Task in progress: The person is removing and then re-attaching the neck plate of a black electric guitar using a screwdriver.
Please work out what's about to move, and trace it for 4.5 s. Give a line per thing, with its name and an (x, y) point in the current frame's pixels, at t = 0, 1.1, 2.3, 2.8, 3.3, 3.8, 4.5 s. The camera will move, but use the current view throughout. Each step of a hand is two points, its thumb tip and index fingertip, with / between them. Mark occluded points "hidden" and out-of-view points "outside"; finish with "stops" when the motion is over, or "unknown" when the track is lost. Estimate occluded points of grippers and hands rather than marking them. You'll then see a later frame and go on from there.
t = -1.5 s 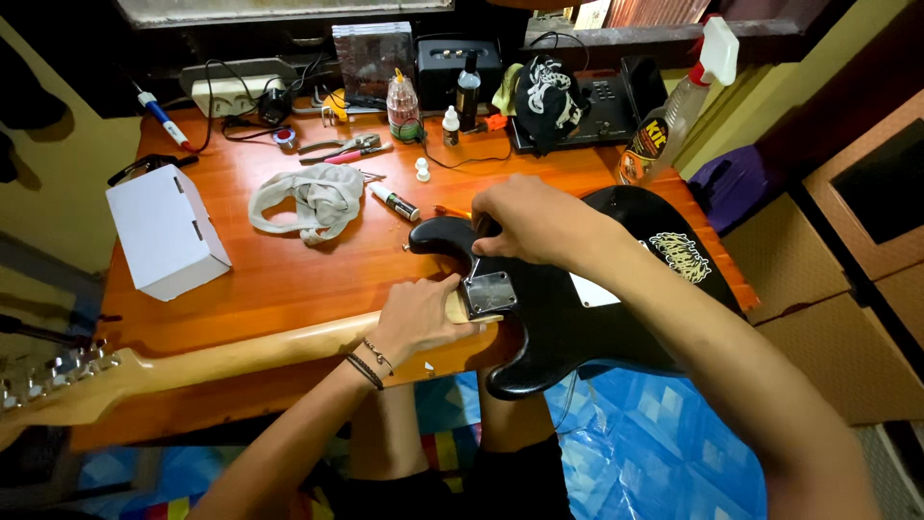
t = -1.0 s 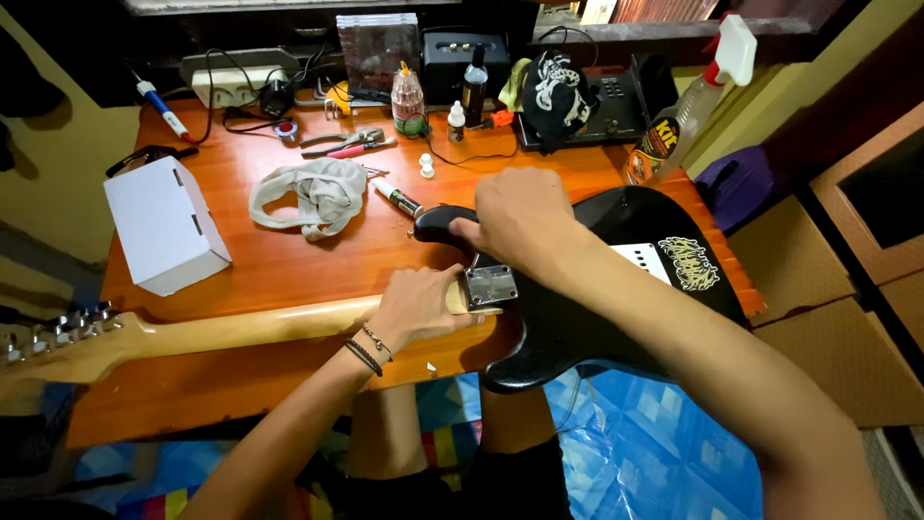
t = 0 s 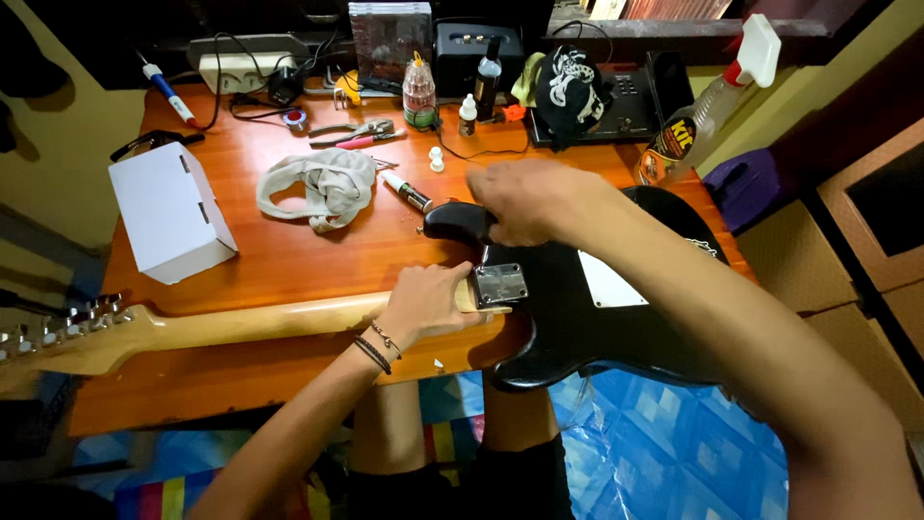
right hand: (490, 227)/(486, 195) (483, 223)/(488, 205) (489, 214)/(497, 201) (491, 229)/(496, 210) (465, 219)/(497, 215) (481, 233)/(495, 212) (496, 234)/(498, 216)

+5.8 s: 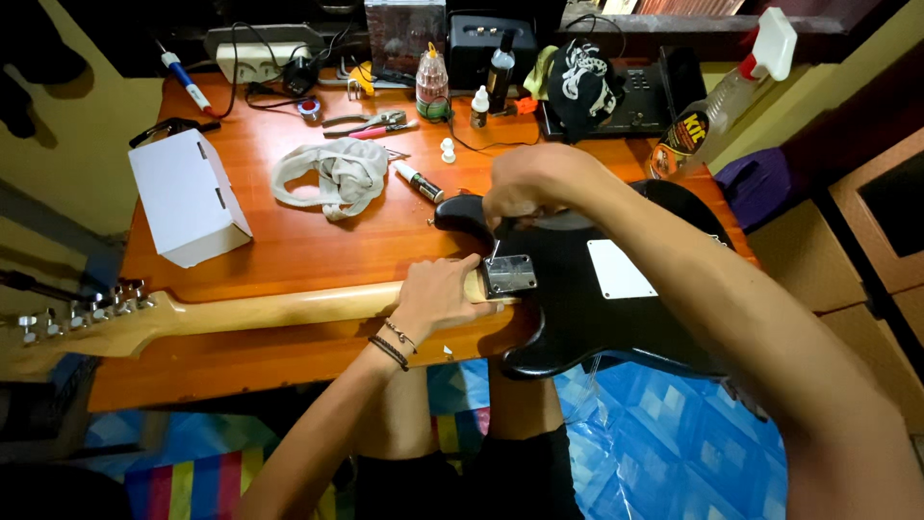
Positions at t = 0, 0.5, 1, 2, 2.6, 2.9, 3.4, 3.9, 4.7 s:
black-handled screwdriver: (501, 230) (499, 235) (496, 239) (496, 164) (490, 154) (483, 170) stops
right hand: (499, 224)/(519, 231) (511, 235)/(508, 211) (483, 202)/(496, 201) (515, 172)/(513, 150) (501, 159)/(507, 148) (503, 178)/(504, 166) (535, 165)/(532, 160) (547, 182)/(545, 171) (546, 277)/(534, 266)

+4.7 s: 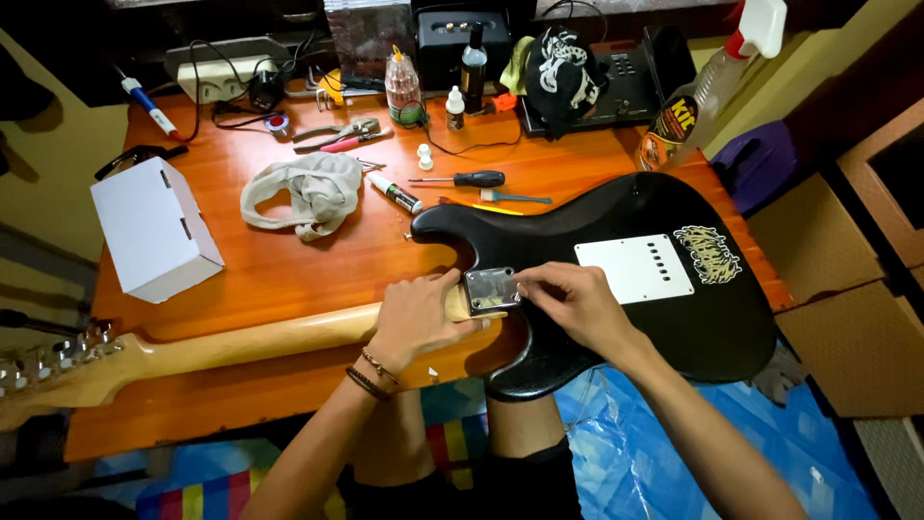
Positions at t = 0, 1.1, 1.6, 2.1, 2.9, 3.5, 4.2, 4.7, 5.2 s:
right hand: (526, 290)/(511, 279) (520, 295)/(515, 303) (522, 294)/(519, 297) (510, 295)/(526, 303) (525, 292)/(516, 291) (518, 296)/(513, 294) (512, 294)/(518, 296) (502, 290)/(523, 302) (516, 296)/(523, 292)

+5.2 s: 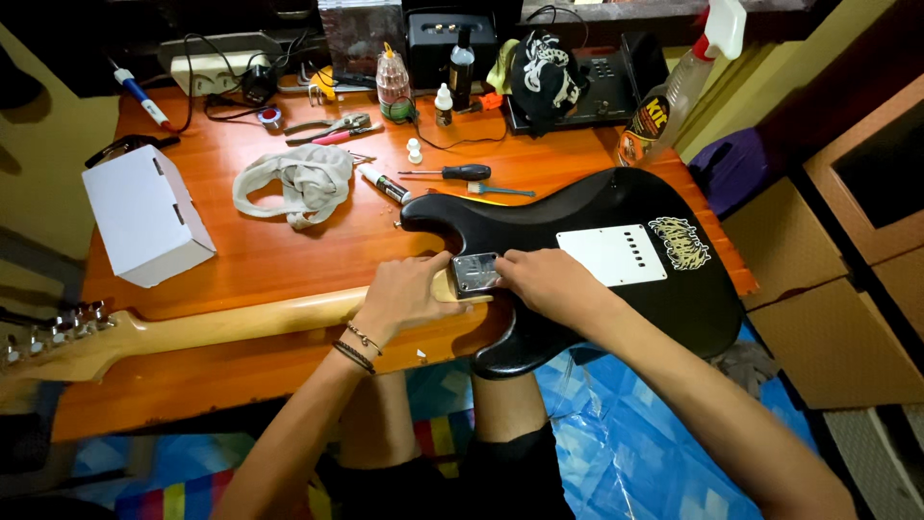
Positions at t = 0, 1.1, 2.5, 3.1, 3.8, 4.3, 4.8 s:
left hand: (464, 310)/(447, 270) (459, 310)/(450, 267) (466, 315)/(439, 284) (484, 272)/(455, 278) (483, 273)/(451, 280) stops
right hand: (503, 279)/(509, 276) (508, 277)/(505, 280) (507, 283)/(503, 284) (504, 289)/(498, 285) (507, 281)/(500, 283) (512, 289)/(507, 281) (497, 248)/(520, 270)

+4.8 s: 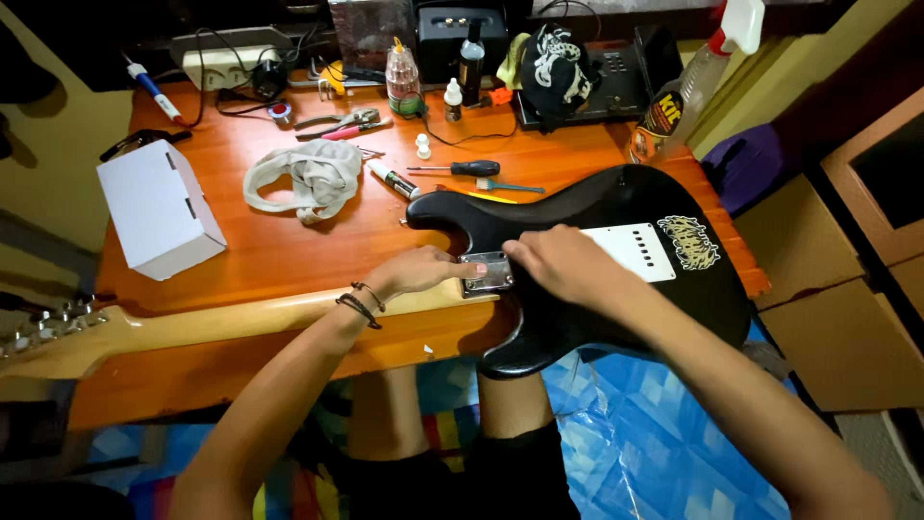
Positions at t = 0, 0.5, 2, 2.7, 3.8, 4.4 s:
black-handled screwdriver: (458, 168) (458, 168) (451, 169) (453, 159) (532, 251) (522, 254)
right hand: (506, 244)/(528, 266) (520, 278)/(508, 276) (475, 173)/(472, 171) (474, 169)/(479, 152) (546, 253)/(540, 241) (540, 260)/(538, 253)

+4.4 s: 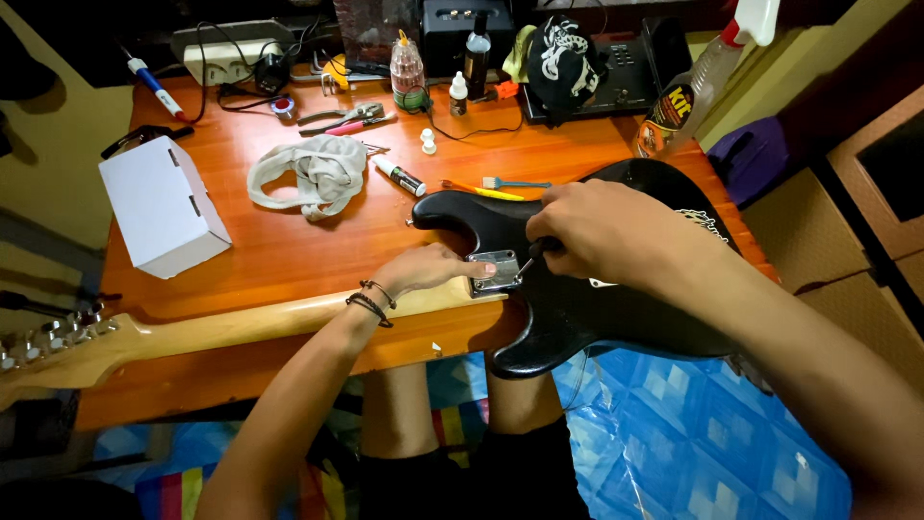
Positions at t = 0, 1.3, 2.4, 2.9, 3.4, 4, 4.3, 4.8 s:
left hand: (494, 272)/(469, 274) (488, 264)/(460, 267) (504, 255)/(476, 244) (495, 260)/(464, 249) (499, 265)/(462, 259) (495, 264)/(454, 261) stops
right hand: (553, 256)/(550, 248) (552, 245)/(547, 231) (532, 230)/(524, 214) (542, 233)/(534, 207) (517, 223)/(541, 209) (534, 229)/(529, 203) (503, 200)/(544, 192) (539, 225)/(529, 195)

